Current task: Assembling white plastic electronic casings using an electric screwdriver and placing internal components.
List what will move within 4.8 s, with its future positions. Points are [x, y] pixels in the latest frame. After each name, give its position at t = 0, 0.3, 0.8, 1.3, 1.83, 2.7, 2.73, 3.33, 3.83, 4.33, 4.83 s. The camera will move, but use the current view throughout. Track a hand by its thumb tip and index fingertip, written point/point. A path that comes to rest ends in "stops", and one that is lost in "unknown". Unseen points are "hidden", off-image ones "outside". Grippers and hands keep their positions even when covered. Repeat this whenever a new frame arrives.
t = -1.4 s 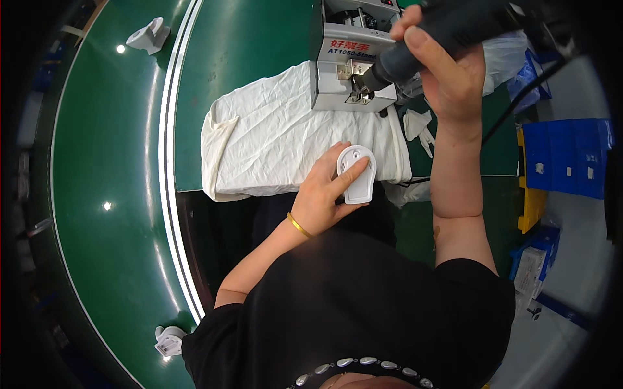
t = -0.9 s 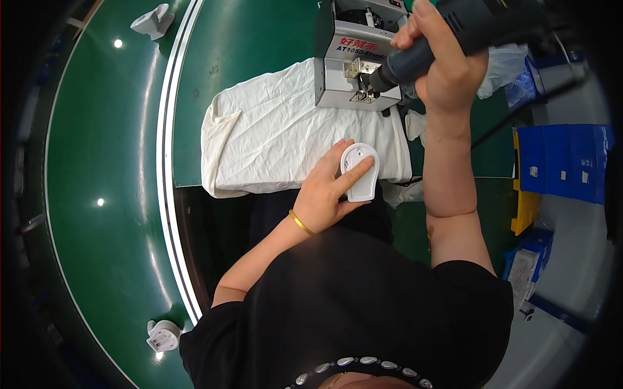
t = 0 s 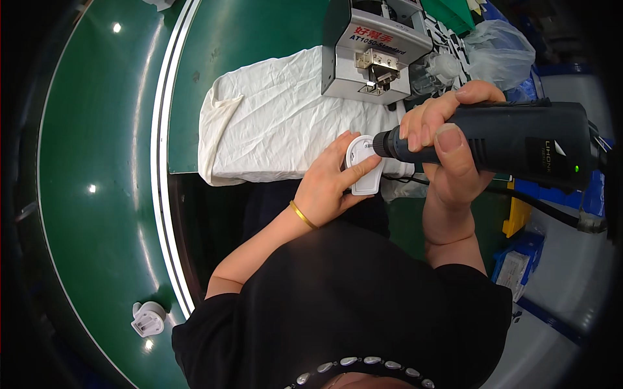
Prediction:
black electric screwdriver: [487, 139] [479, 137] [476, 136] [485, 117] [462, 126] [466, 121] stops
white plastic casing: [363, 164] [363, 164] [363, 165] [361, 156] [199, 103] [132, 66] stops
white plastic casing: [148, 319] [148, 319] [148, 319] [148, 319] [148, 319] [148, 319] [148, 319] [128, 251] [174, 250] [319, 189] [354, 162]
white battery cover: hidden hidden hidden hidden hidden hidden hidden hidden [433, 97] [448, 99] [377, 166]
left hand: [366, 193]/[379, 158] [367, 193]/[379, 159] [366, 194]/[379, 159] [354, 193]/[372, 185] [194, 125]/[174, 107] [139, 274]/[112, 253] [141, 275]/[115, 252] [117, 247]/[91, 223] [144, 243]/[113, 200] [224, 199]/[170, 132] [363, 196]/[355, 123]
right hand: [441, 131]/[459, 81] [434, 125]/[457, 77] [418, 130]/[440, 79] [478, 97]/[481, 99] [462, 111]/[465, 107] [495, 95]/[504, 91] [493, 94]/[503, 90] [457, 104]/[461, 100] [430, 102]/[439, 93] [454, 100]/[457, 83] [389, 159]/[386, 130]

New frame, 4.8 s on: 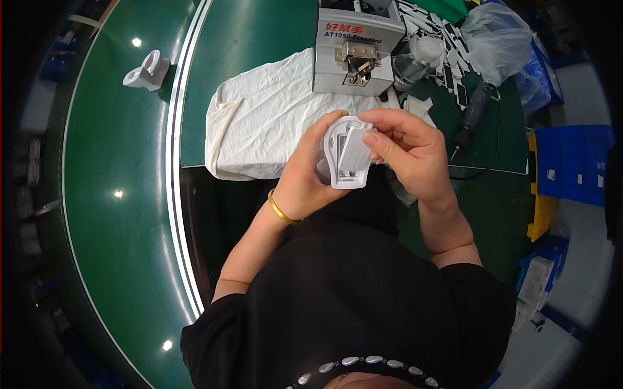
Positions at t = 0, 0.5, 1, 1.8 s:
white battery cover: [354, 149] [347, 155] [348, 162] [354, 155]
left hand: [353, 184]/[336, 112] [352, 178]/[339, 112] [343, 164]/[324, 106] [359, 184]/[338, 114]
right hand: [366, 141]/[360, 113] [358, 139]/[350, 107] [354, 153]/[357, 101] [470, 102]/[496, 103]

